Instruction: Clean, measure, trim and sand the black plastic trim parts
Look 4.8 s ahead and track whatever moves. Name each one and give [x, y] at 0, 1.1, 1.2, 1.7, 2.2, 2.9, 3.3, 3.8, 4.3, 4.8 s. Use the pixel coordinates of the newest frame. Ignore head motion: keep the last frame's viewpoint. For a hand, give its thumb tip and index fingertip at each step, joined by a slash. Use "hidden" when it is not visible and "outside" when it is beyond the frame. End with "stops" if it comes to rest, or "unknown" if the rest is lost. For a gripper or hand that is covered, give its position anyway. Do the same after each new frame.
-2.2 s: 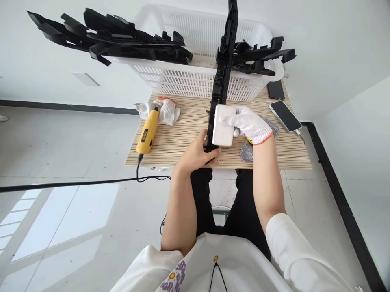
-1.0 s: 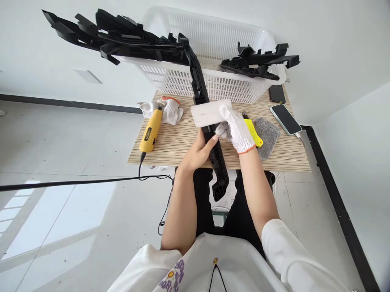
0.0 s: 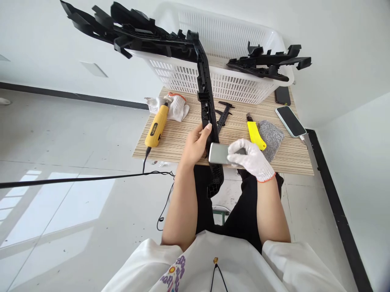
long black plastic trim part: [208, 118] [200, 114] [199, 115] [199, 115] [204, 114] [204, 115] [201, 115] [203, 114] [202, 115] [208, 116]
white and grey sanding block: [226, 155] [224, 140] [220, 144] [226, 149] [227, 143] [230, 143] [232, 142] [228, 147] [228, 150] [247, 131]
left hand: [212, 123]/[211, 135] [209, 124]/[210, 127] [208, 124]/[209, 126] [210, 124]/[210, 125] [213, 126]/[214, 125] [216, 127]/[213, 122] [214, 125]/[212, 120] [214, 125]/[212, 121] [214, 125]/[212, 123] [218, 127]/[216, 126]
right hand: [227, 153]/[233, 150] [222, 144]/[224, 145] [221, 143]/[223, 145] [225, 144]/[226, 151] [230, 144]/[229, 149] [230, 144]/[230, 149] [230, 144]/[230, 150] [231, 145]/[231, 150] [231, 147]/[231, 152] [250, 129]/[245, 135]

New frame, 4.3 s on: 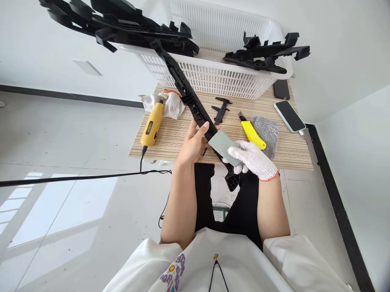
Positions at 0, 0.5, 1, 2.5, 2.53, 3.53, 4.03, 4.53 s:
long black plastic trim part: [198, 111] [205, 112] [216, 120] [214, 129] [215, 130] [218, 129] [215, 129] [214, 126]
white and grey sanding block: [226, 148] [245, 127] [244, 93] [216, 117] [217, 116] [227, 118] [225, 119] [222, 122]
left hand: [211, 122]/[209, 120] [215, 124]/[213, 123] [221, 126]/[220, 127] [228, 140]/[221, 132] [228, 140]/[221, 133] [229, 145]/[223, 141] [229, 144]/[222, 139] [227, 144]/[220, 138]
right hand: [229, 144]/[229, 149] [248, 125]/[243, 132] [234, 108]/[232, 112] [226, 113]/[225, 110] [226, 112]/[226, 112] [237, 108]/[235, 119] [238, 107]/[234, 119] [230, 111]/[227, 120]

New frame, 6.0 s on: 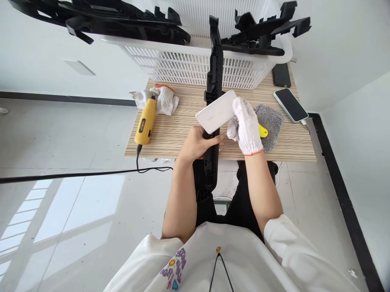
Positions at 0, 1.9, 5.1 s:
white and grey sanding block: [218, 112] [199, 114] [197, 116]
left hand: [224, 137]/[217, 134] [229, 176]/[223, 181] [228, 240]/[227, 231]
right hand: [226, 100]/[223, 109] [216, 107]/[216, 104] [215, 106]/[214, 107]

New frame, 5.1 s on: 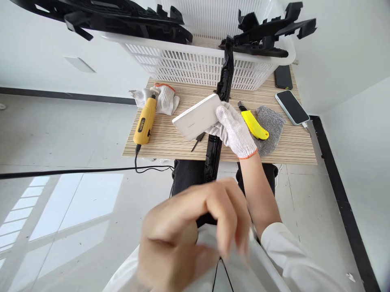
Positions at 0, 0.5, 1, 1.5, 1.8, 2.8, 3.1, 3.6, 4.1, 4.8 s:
long black plastic trim part: [218, 130] [217, 129] [208, 122] [205, 121] [208, 123] [208, 123] [207, 122] [208, 122] stops
white and grey sanding block: [198, 117] [197, 117] [202, 126] [203, 124] [216, 108] [199, 117] [197, 118] [204, 116] [210, 109] [210, 109]
left hand: [230, 250]/[227, 238] [221, 143]/[212, 145] [216, 138]/[216, 137] [213, 133]/[214, 137] [212, 131]/[213, 132] stops
right hand: [217, 107]/[216, 108] [216, 105]/[216, 108] [223, 109]/[220, 121] [222, 107]/[216, 118] [231, 103]/[219, 115] [216, 103]/[215, 113] [215, 104]/[214, 114] [219, 106]/[215, 113] [224, 100]/[218, 110] [222, 100]/[217, 108]

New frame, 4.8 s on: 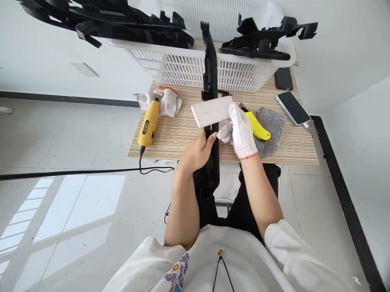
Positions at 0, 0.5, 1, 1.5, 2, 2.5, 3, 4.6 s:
long black plastic trim part: [211, 126] [211, 124] [211, 126] [211, 127] [212, 124] [210, 124] [211, 124] [212, 144]
white and grey sanding block: [213, 111] [219, 115] [219, 118] [209, 116] [205, 123] [203, 124] [208, 121] [243, 110]
right hand: [225, 102]/[219, 110] [240, 106]/[235, 109] [226, 121]/[237, 119] [213, 111]/[217, 117] [211, 111]/[217, 121] [213, 113]/[217, 120] [214, 112]/[218, 120] [255, 102]/[246, 126]

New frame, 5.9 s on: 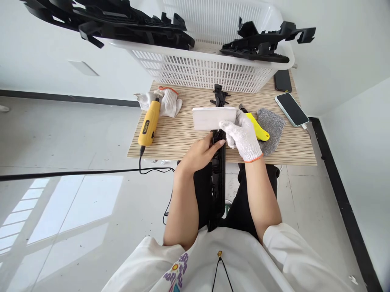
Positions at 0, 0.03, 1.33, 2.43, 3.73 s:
white and grey sanding block: [214, 118] [211, 123] [222, 114] [227, 118] [223, 114]
right hand: [218, 120]/[222, 114] [217, 120]/[221, 116] [231, 106]/[233, 112] [213, 130]/[225, 127] [222, 117]/[228, 121]

